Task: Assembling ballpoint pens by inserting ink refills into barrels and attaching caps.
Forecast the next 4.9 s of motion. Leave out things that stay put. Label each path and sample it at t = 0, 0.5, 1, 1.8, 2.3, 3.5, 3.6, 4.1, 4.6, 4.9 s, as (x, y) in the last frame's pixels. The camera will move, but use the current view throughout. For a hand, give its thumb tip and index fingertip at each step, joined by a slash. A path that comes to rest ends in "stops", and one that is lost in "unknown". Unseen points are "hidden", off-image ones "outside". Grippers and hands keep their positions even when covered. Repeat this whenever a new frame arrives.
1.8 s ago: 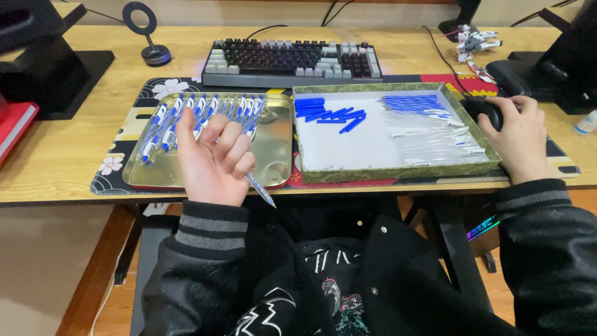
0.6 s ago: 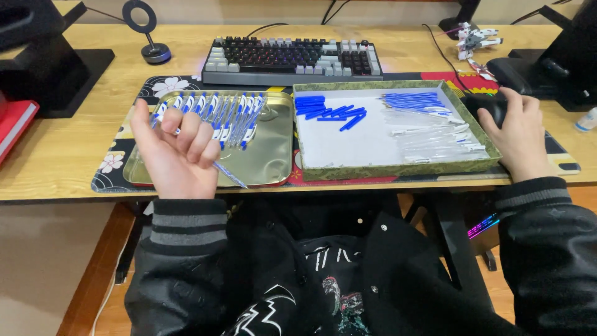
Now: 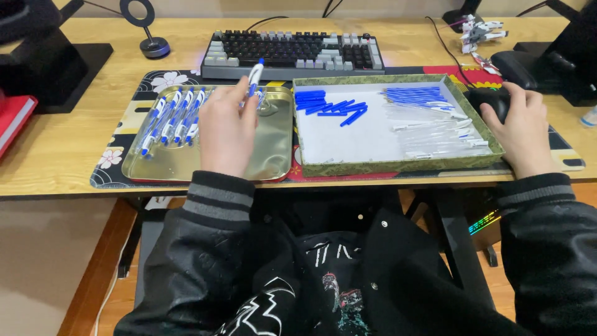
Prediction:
blue and white ballpoint pen: (250, 93) (260, 118) (257, 112) (257, 113) (258, 112) (252, 116) stops
clear pen barrel with white clip: hidden hidden hidden hidden hidden hidden hidden hidden (427, 110) (440, 100)
left hand: (252, 98)/(247, 77) (251, 124)/(261, 134) (274, 122)/(262, 125) (280, 123)/(263, 107) (288, 121)/(273, 115) (300, 144)/(304, 127) (305, 148)/(312, 132) (308, 152)/(317, 141) (313, 153)/(320, 144) (318, 150)/(323, 147)
right hand: (484, 106)/(506, 84) (484, 108)/(501, 85) (486, 111)/(498, 89) (485, 111)/(499, 89) (486, 111)/(501, 89) (492, 92)/(495, 82) (469, 87)/(466, 93) (425, 118)/(425, 113) (433, 115)/(432, 107) (443, 100)/(433, 94)

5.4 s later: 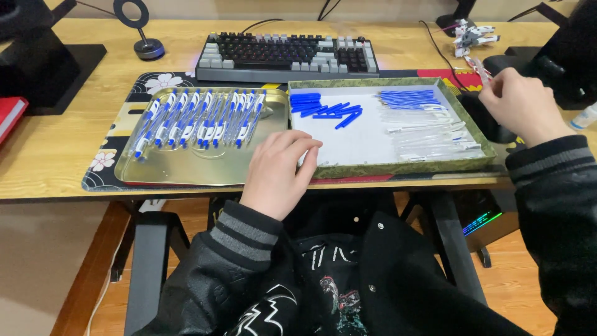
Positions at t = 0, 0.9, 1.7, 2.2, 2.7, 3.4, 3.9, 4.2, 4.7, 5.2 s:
clear pen barrel with white clip: (486, 82) (391, 97) (296, 156) (293, 165) (271, 136) (282, 150) (284, 154) (269, 146) stops
small metal spring: hidden hidden hidden (328, 155) (321, 118) (311, 134) hidden hidden hidden hidden
left hand: (313, 153)/(319, 149) (330, 151)/(321, 113) (281, 121)/(293, 120) (294, 123)/(297, 110) (291, 119)/(298, 105) (307, 140)/(308, 135) (311, 145)/(313, 138) (287, 123)/(299, 121) stops
right hand: (484, 85)/(492, 90) (381, 105)/(381, 99) (320, 162)/(323, 155) (328, 159)/(329, 160) (330, 125)/(330, 119) (326, 134)/(314, 131) (318, 133)/(306, 123) (364, 97)/(363, 97) (406, 102)/(406, 103) (410, 101)/(410, 99)

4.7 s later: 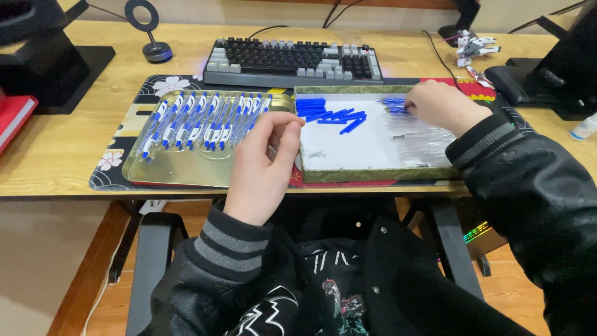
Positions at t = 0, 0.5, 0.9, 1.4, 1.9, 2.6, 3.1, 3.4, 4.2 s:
clear pen barrel with white clip: (274, 149) (274, 150) (275, 149) (278, 151) (281, 149) (288, 153) (296, 153) (286, 146) (291, 150)
thin blue ink refill: hidden hidden hidden (406, 112) (401, 102) (338, 139) (323, 141) hidden hidden
left hand: (294, 125)/(302, 126) (295, 127)/(303, 126) (297, 128)/(304, 126) (300, 129)/(307, 127) (305, 132)/(312, 127) (311, 146)/(312, 142) (320, 145)/(319, 140) (309, 137)/(310, 132) (314, 142)/(314, 137)
right hand: (409, 110)/(409, 111) (412, 109)/(413, 107) (402, 115)/(408, 115) (407, 117)/(409, 116) (405, 106)/(409, 107) (347, 135)/(334, 137) (319, 125)/(309, 121) (315, 110)/(312, 109) (337, 126)/(333, 121)

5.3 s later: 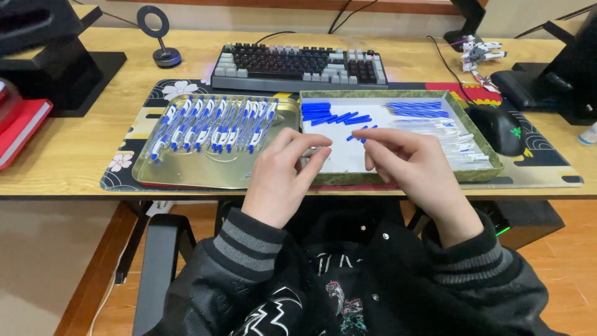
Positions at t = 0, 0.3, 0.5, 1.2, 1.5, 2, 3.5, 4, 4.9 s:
clear pen barrel with white clip: (302, 157) (303, 159) (302, 160) (311, 167) (312, 168) (309, 169) (307, 166) (311, 166) (324, 158)
blue plastic pen plunger cap: (362, 140) (370, 143) (368, 144) (374, 145) (369, 152) (354, 149) (339, 151) (345, 151) (353, 149)
left hand: (324, 150)/(328, 143) (324, 147)/(335, 138) (324, 146)/(331, 134) (345, 158)/(348, 148) (347, 160)/(350, 150) (344, 157)/(347, 148) (338, 156)/(339, 147) (345, 155)/(347, 145) (337, 152)/(347, 145)
right hand: (370, 145)/(355, 136) (355, 148)/(350, 133) (355, 145)/(345, 139) (358, 145)/(361, 146) (353, 155)/(356, 151) (372, 140)/(371, 136) (351, 158)/(339, 144) (353, 151)/(347, 146) (373, 142)/(357, 139)

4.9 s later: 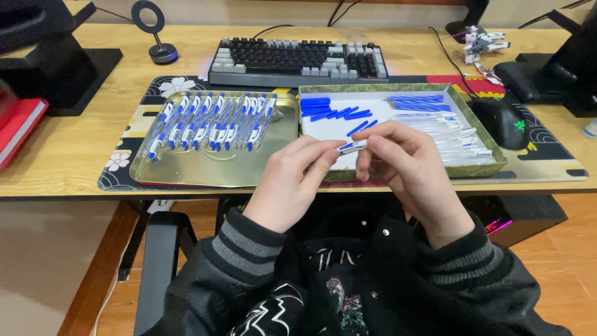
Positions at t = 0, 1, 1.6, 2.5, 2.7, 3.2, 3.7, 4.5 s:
clear pen barrel with white clip: (322, 157) (329, 165) (180, 107) (169, 119) (184, 114) (262, 110) (263, 111) (284, 156)
blue plastic pen plunger cap: (352, 147) (358, 164) hidden hidden hidden (284, 85) (262, 74) (278, 174)
left hand: (335, 151)/(345, 142) (347, 166)/(351, 155) (183, 113)/(184, 107) (172, 127)/(178, 119) (184, 119)/(187, 110) (269, 110)/(271, 91) (265, 100)/(266, 92) (278, 151)/(280, 156)
right hand: (373, 139)/(356, 136) (386, 140)/(361, 159) (386, 124)/(347, 128) (387, 124)/(366, 124) (391, 120)/(370, 121) (404, 114)/(389, 115) (514, 113)/(520, 102) (486, 128)/(501, 99)

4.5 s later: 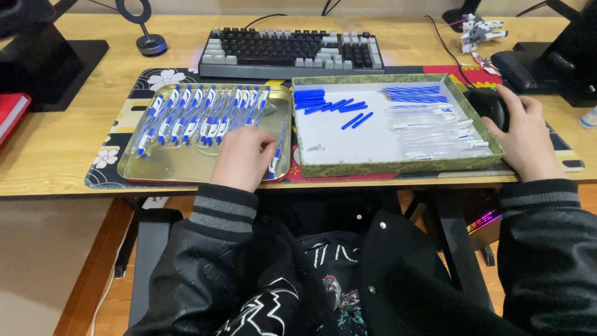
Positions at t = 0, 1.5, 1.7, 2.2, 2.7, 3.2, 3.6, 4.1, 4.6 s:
clear pen barrel with white clip: (279, 149) (267, 126) (263, 117) (259, 113) (260, 109) stops
clear pen barrel with white clip: hidden hidden hidden hidden hidden hidden (430, 146) (429, 113) (325, 109)
left hand: (273, 144)/(275, 149) (265, 142)/(265, 138) (259, 135)/(260, 139) (270, 131)/(264, 143) (275, 131)/(265, 136) (281, 134)/(266, 134) (283, 133)/(269, 122) (295, 138)/(296, 128) (297, 125)/(308, 114)
right hand: (484, 118)/(500, 88) (484, 117)/(495, 92) (484, 118)/(495, 91) (483, 118)/(496, 90) (538, 76)/(570, 56) (414, 140)/(412, 131) (412, 147)/(408, 148) (409, 118)/(410, 117) (370, 95)/(362, 86)

